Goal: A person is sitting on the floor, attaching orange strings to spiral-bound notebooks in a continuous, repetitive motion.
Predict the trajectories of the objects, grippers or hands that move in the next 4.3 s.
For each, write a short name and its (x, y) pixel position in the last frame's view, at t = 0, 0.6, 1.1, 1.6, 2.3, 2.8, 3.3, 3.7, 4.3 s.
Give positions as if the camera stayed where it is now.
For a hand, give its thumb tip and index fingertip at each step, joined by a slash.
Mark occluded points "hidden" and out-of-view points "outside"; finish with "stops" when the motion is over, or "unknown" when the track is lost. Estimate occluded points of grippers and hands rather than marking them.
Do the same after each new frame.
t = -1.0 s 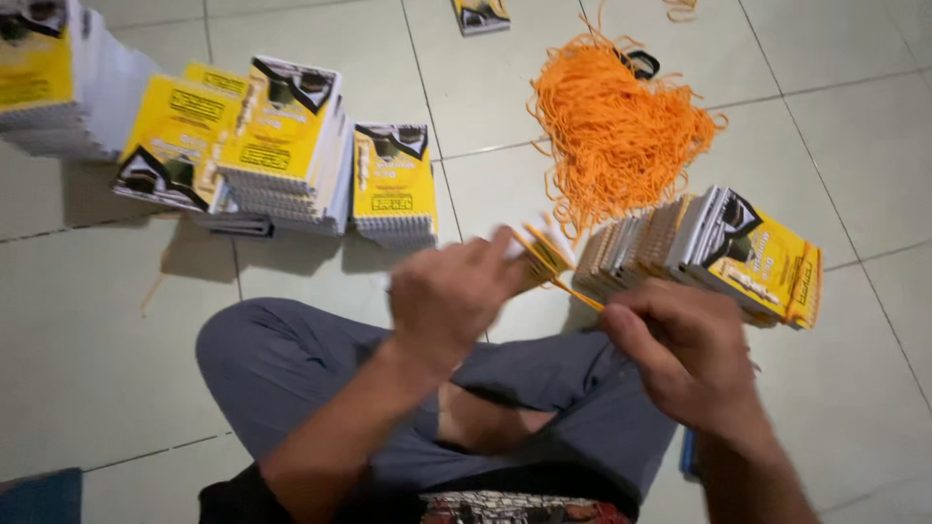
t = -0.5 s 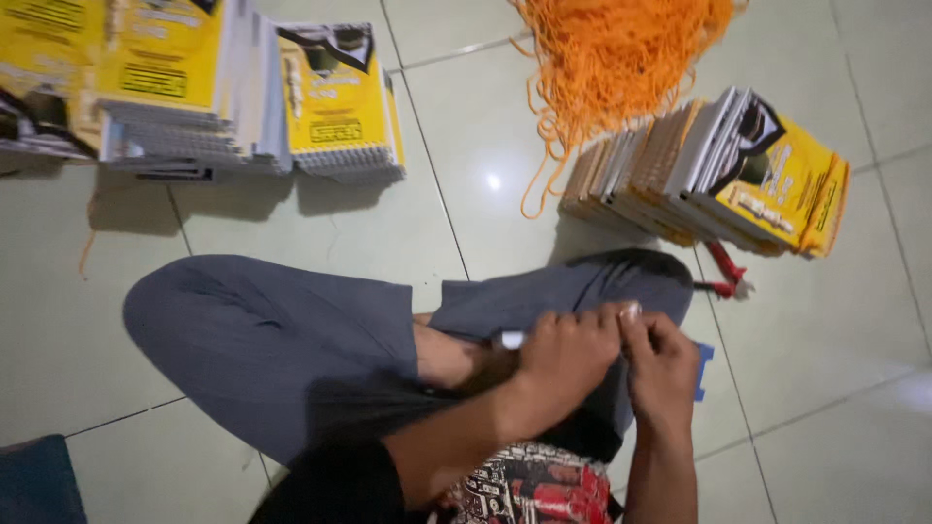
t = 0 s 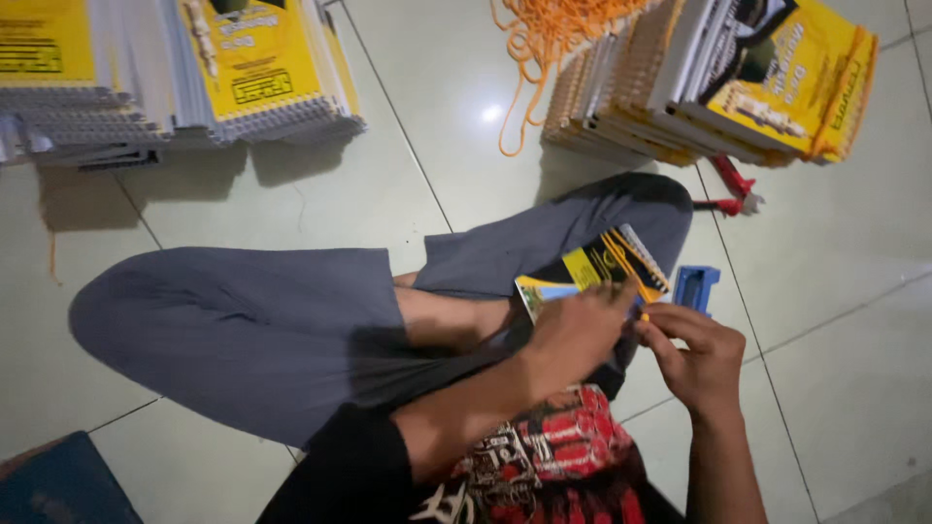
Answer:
yellow and black spiral notebook: (588, 282) (596, 281) (597, 278) (618, 288) (616, 281) (610, 283) (615, 282) (613, 271) (614, 314)
orange string: (629, 268) (639, 258) (634, 259) (654, 262) (642, 244) (636, 243) (647, 259) (642, 252) (663, 289)
left hand: (618, 336)/(633, 291) (641, 294)/(656, 287) (649, 292)/(654, 292) (670, 301)/(677, 299) (668, 283)/(663, 291) (668, 284)/(657, 280) (658, 278)/(652, 284) (633, 314)/(636, 268) (579, 359)/(629, 325)
right hand: (637, 331)/(643, 336) (644, 319)/(654, 324) (651, 320)/(655, 312) (669, 328)/(684, 325) (672, 308)/(687, 301) (663, 298)/(679, 296) (664, 297)/(667, 302) (663, 307)/(701, 287) (651, 332)/(671, 287)

